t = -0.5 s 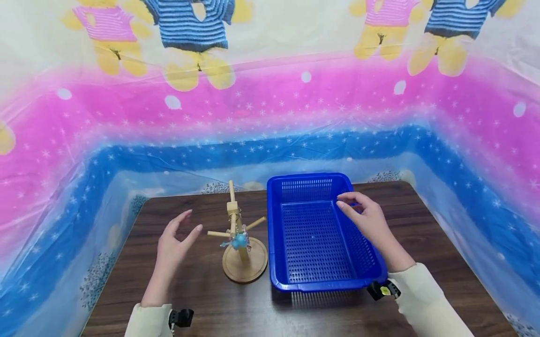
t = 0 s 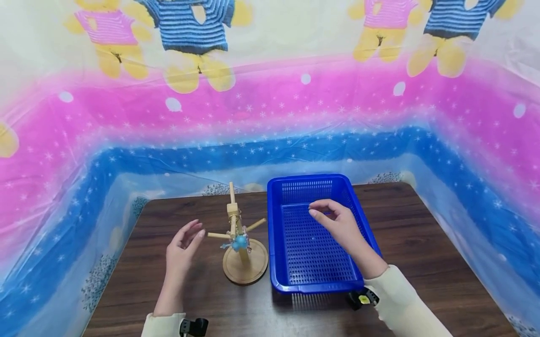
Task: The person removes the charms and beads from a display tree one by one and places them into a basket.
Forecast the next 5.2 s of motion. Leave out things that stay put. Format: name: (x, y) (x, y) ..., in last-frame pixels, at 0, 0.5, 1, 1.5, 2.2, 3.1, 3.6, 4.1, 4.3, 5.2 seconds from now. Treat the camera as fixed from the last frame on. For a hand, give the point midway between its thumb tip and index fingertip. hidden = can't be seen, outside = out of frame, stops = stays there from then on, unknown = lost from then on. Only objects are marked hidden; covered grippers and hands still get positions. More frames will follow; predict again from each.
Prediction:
left hand: (200, 223) (207, 224) (211, 225) (212, 227) (214, 229) stops
right hand: (304, 207) (278, 209) (257, 212) (243, 214) (237, 217) (236, 217) (235, 220) (235, 221) (235, 222) (235, 228)

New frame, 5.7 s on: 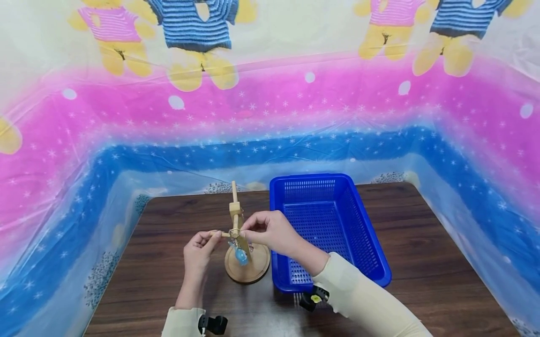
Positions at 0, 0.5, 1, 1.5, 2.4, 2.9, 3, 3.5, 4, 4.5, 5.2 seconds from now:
blue charm keychain: (240, 252) (241, 254) (241, 257) (253, 252) (284, 226) (289, 223) (289, 224) (296, 224) (301, 225) (298, 225) (298, 220)
right hand: (238, 230) (239, 233) (241, 235) (253, 231) (282, 206) (288, 205) (288, 205) (295, 207) (300, 206) (298, 206) (305, 209)

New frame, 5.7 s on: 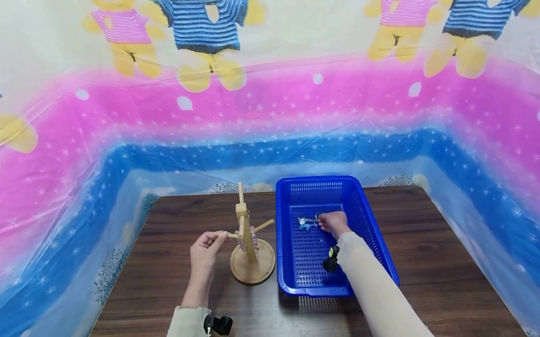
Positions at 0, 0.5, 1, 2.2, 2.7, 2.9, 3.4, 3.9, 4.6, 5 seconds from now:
left hand: (222, 231) (222, 232) (222, 232) (222, 232) (222, 232) (223, 232) (224, 226) (227, 220) (237, 212) (242, 210)
right hand: (312, 215) (314, 218) (313, 216) (276, 214) (268, 217) (267, 218) (267, 223) (262, 233) (248, 242) (243, 243)

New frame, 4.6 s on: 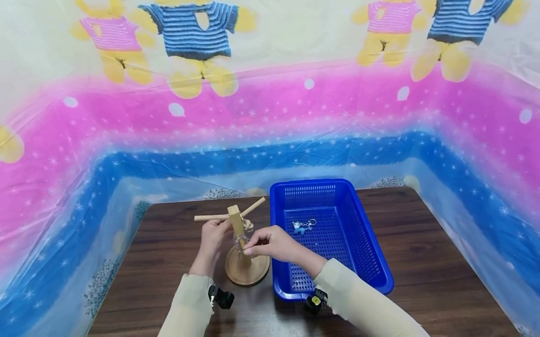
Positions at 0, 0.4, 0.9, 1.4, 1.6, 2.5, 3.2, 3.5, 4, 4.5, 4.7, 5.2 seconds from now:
left hand: (231, 217) (236, 215) (221, 210) (197, 209) (203, 205) stops
right hand: (242, 247) (238, 249) (236, 248) (236, 248) (237, 248) (237, 242) (244, 236) (242, 237) (240, 236) (239, 240) (240, 240) (239, 244)

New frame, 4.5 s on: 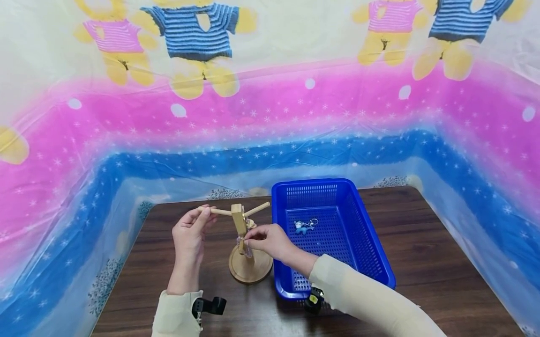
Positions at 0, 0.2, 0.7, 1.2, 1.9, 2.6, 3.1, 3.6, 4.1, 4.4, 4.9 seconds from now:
pink bead bracelet: (245, 247) (244, 247) (243, 252) (243, 255) (244, 261) (253, 249) (278, 234) (293, 237) (295, 246) (296, 251) (295, 256)
right hand: (241, 239) (242, 240) (241, 244) (240, 246) (241, 250) (250, 238) (272, 223) (286, 226) (288, 234) (289, 239) (290, 243)

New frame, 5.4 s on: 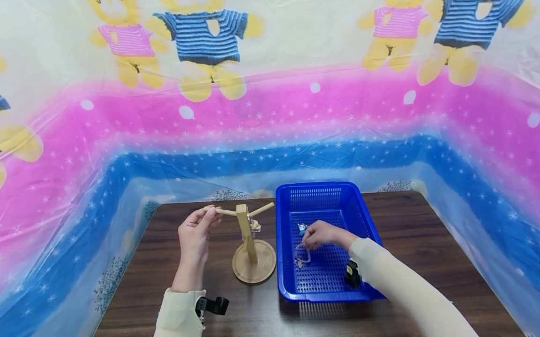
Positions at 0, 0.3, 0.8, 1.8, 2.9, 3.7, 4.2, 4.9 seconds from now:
right hand: (298, 240) (299, 239) (303, 238) (307, 241) (305, 232) (281, 208) (270, 202) (268, 205)

